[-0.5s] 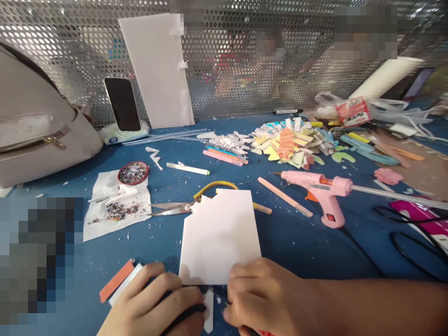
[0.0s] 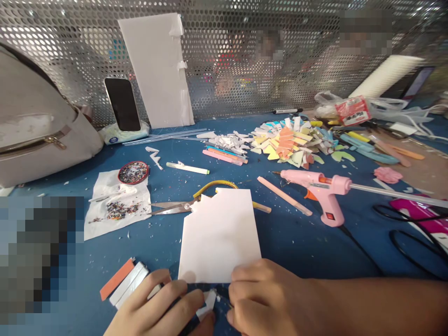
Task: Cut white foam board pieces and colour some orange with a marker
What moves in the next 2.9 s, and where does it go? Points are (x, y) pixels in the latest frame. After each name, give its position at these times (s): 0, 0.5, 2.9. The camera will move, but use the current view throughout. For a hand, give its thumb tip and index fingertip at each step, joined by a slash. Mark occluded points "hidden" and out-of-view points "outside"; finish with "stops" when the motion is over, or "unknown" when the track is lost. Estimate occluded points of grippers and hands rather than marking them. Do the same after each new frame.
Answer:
red utility knife: (220, 297) hidden (229, 318)
right hand: (235, 329)/(246, 334) outside outside

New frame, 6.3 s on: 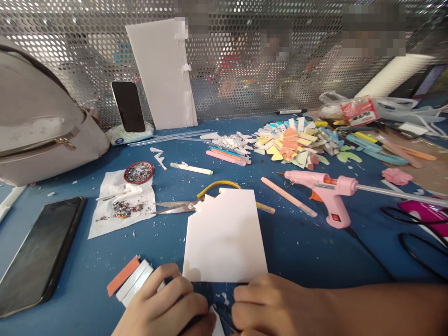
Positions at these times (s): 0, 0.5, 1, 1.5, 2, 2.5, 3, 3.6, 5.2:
small notched white foam piece: hidden hidden (217, 332) outside outside outside outside (218, 335) (208, 322)

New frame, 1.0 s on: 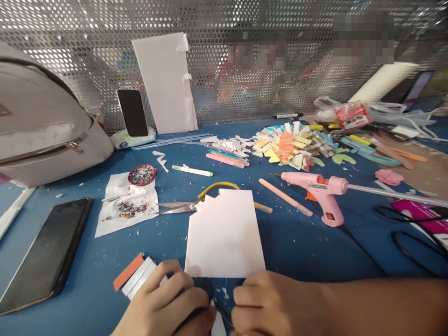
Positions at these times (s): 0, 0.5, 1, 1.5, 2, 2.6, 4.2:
red utility knife: hidden outside outside outside outside hidden (301, 326)
small notched white foam piece: (218, 322) (218, 333) (218, 333) (217, 331) (217, 335) (218, 325) (209, 313)
left hand: (214, 311)/(214, 314) outside/(217, 321) outside/(216, 326) outside/(217, 321) outside/(217, 321) (221, 330)/(217, 316) (199, 307)/(202, 313)

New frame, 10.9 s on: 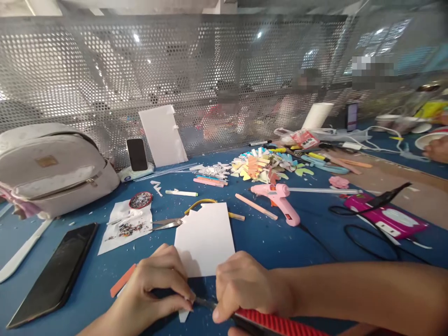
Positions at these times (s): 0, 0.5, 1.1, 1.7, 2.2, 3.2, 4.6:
red utility knife: (266, 322) hidden hidden hidden outside outside (259, 281)
white foam board sheet with jagged corner: (205, 239) (205, 239) (205, 239) (205, 239) (205, 239) (205, 239) (213, 248)
left hand: (195, 304)/(195, 299) (215, 173)/(213, 169) (216, 166)/(214, 161) unknown
right hand: outside/(215, 320) outside/(219, 329) outside outside/(228, 331) outside outside/(205, 329) (214, 249)/(211, 239)

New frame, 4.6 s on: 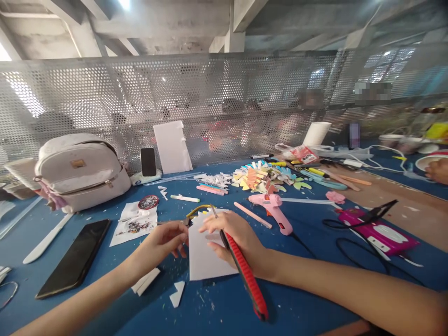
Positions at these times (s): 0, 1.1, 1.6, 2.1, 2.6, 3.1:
red utility knife: (244, 271) (233, 260) (245, 268) (249, 265) (255, 261) (261, 258)
white foam board sheet with jagged corner: (210, 248) (245, 284) (246, 287) (247, 284) (253, 277) (257, 274)
orange foam strip: hidden (136, 270) (141, 267) (140, 272) (144, 268) (148, 263)
white foam strip: (148, 282) (148, 282) (155, 275) (156, 275) (156, 275) hidden
left hand: (194, 234)/(190, 239) (127, 305)/(147, 245) (141, 292)/(159, 247) (131, 298)/(152, 244) (142, 304)/(164, 248) (173, 304)/(192, 295)
right hand: (209, 243)/(207, 234) (208, 239)/(209, 232) (213, 239)/(211, 237) (213, 237)/(213, 234) (218, 230)/(219, 229) (225, 228)/(225, 228)

